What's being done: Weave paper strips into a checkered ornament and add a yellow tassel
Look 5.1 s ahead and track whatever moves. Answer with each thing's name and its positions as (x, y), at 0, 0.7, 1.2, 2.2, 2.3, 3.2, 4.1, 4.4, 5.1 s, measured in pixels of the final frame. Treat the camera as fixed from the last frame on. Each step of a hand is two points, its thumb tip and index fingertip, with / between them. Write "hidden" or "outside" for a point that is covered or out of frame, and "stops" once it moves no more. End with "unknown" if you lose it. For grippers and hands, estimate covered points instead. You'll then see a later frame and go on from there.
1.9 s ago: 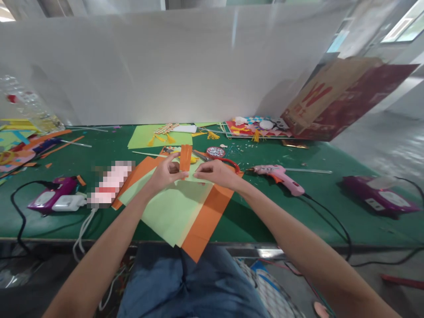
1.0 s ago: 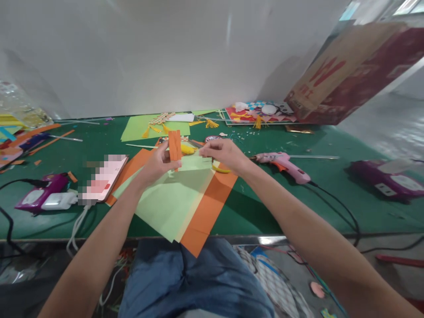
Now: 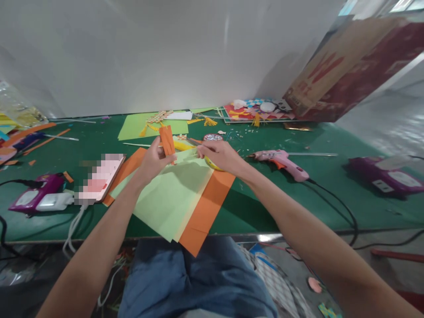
orange and green woven paper strips: (171, 154) (174, 156) (168, 148) (178, 168) (177, 168) (174, 169) (176, 170) (176, 170) (174, 167)
left hand: (179, 155)/(172, 141) (182, 159)/(177, 145) (176, 149)/(166, 139) (184, 155)/(184, 149) (186, 160)/(185, 151) (183, 161)/(174, 160) (189, 163)/(178, 164) (185, 164)/(178, 165) (184, 161)/(175, 158)
right hand: (196, 147)/(203, 160) (196, 150)/(196, 158) (193, 154)/(199, 162) (193, 165)/(189, 163) (197, 163)/(188, 161) (191, 159)/(188, 162) (190, 160)/(190, 166) (189, 160)/(190, 168) (190, 154)/(193, 161)

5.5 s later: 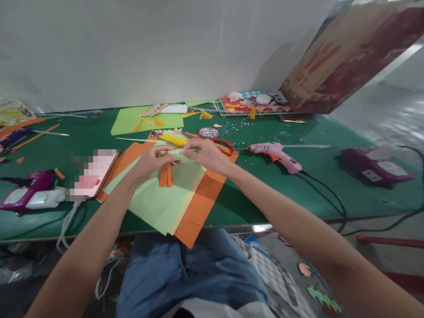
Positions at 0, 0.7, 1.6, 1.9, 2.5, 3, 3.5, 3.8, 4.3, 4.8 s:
orange and green woven paper strips: (167, 163) (168, 163) (170, 164) (168, 163) (168, 162) (161, 149) (172, 154) (175, 153) (167, 150) (176, 162)
left hand: (180, 158)/(178, 158) (179, 155)/(176, 160) (179, 155)/(173, 165) (175, 153)/(172, 159) (176, 151)/(175, 160) (162, 139)/(163, 144) (180, 150)/(178, 155) (179, 150)/(174, 156) (168, 147)/(165, 154) (182, 158)/(169, 166)
right hand: (181, 151)/(185, 156) (184, 151)/(184, 157) (184, 153)/(183, 158) (185, 154)/(182, 160) (184, 151)/(182, 155) (196, 146)/(191, 149) (181, 145)/(187, 150) (185, 132)/(193, 148) (232, 98)/(220, 118) (198, 121)/(188, 130)

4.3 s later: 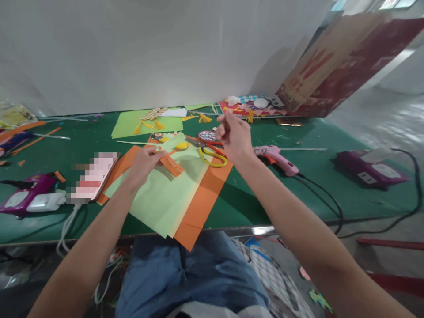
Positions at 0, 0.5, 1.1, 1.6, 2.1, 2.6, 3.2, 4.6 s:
orange and green woven paper strips: (167, 154) (176, 165) (172, 158) (172, 157) (179, 155) stops
left hand: (168, 151)/(165, 157) (182, 161)/(169, 169) (177, 155)/(171, 160) (172, 149)/(173, 157) (176, 149)/(172, 160) (180, 152)/(174, 162) (182, 155)/(176, 160) (178, 152)/(173, 158)
right hand: (229, 104)/(218, 123) (197, 126)/(187, 134) (195, 127)/(209, 144) (211, 111)/(221, 127) (174, 157)/(188, 167) (184, 145)/(191, 154) (180, 153)/(180, 149) (199, 129)/(206, 142)

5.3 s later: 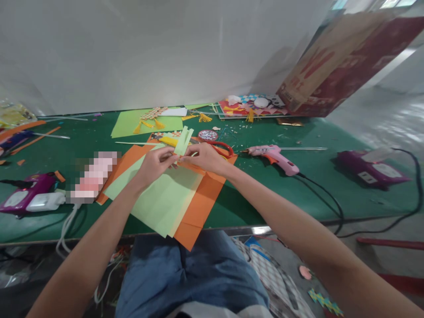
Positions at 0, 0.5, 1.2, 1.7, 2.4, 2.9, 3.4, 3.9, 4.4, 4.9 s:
orange and green woven paper strips: (181, 153) (180, 154) (174, 146) (178, 157) (177, 174) (179, 175) (179, 175) (179, 175) (179, 175) (165, 169)
scissors with red and yellow handles: (213, 146) (213, 146) (213, 146) (202, 146) (183, 141) (177, 144) (186, 135) (192, 130) (208, 126) (223, 121)
left hand: (184, 157)/(177, 158) (185, 157)/(173, 161) (176, 149)/(172, 152) (170, 146)/(175, 155) (187, 162)/(187, 163) (187, 167)/(183, 168) (177, 150)/(169, 156) (164, 150)/(159, 137) (173, 150)/(172, 155) (178, 172)/(172, 167)
right hand: (180, 159)/(186, 163) (180, 156)/(185, 160) (207, 147)/(206, 146) (211, 151)/(208, 142) (188, 146)/(200, 140) (181, 151)/(193, 147) (188, 142)/(203, 139) (191, 138)/(208, 134) (198, 128)/(210, 131) (223, 102)/(219, 119)

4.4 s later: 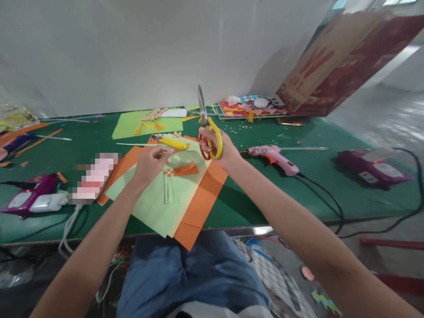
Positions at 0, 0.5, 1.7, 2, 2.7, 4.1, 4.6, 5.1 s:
orange and green woven paper strips: (171, 175) (165, 170) (166, 172) (169, 170) (175, 160) (165, 137) (166, 152) (175, 167)
scissors with red and yellow handles: (206, 128) (220, 122) (200, 144) (194, 144) (191, 135) (203, 105) (219, 154) (222, 176)
left hand: (173, 151)/(172, 156) (178, 173)/(172, 168) (163, 143)/(174, 140) (164, 138)/(177, 131) (147, 133)/(168, 135) (170, 143)/(174, 153) (167, 155)/(171, 170) (177, 168)/(175, 178)
right hand: (197, 129)/(209, 132) (221, 104)/(218, 120) (180, 151)/(187, 142) (175, 157)/(185, 147) (176, 155)/(182, 142) (195, 121)/(197, 122) (211, 166)/(217, 168) (214, 186)/(219, 184)

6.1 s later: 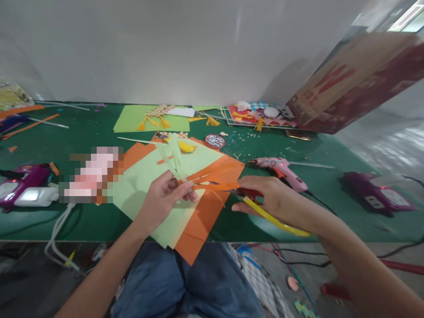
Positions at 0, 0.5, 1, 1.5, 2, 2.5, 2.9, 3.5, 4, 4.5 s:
scissors with red and yellow handles: (242, 195) (240, 197) (241, 197) (229, 198) (225, 193) (218, 194) (217, 194) (221, 193) stops
left hand: (193, 182)/(190, 185) (191, 183)/(195, 194) (194, 183)/(196, 201) (196, 184)/(194, 197) (193, 185)/(196, 204) (197, 187)/(192, 207) (192, 183)/(190, 202) (194, 181)/(193, 204) (193, 182)/(188, 204) (194, 185)/(182, 206)
right hand: (231, 206)/(228, 195) (227, 208)/(224, 202) (225, 207)/(226, 205) (212, 208)/(216, 209) (209, 204)/(213, 206) (201, 203)/(214, 206) (200, 203)/(210, 209) (206, 201)/(212, 204) (205, 203)/(211, 206) (210, 204)/(215, 202)

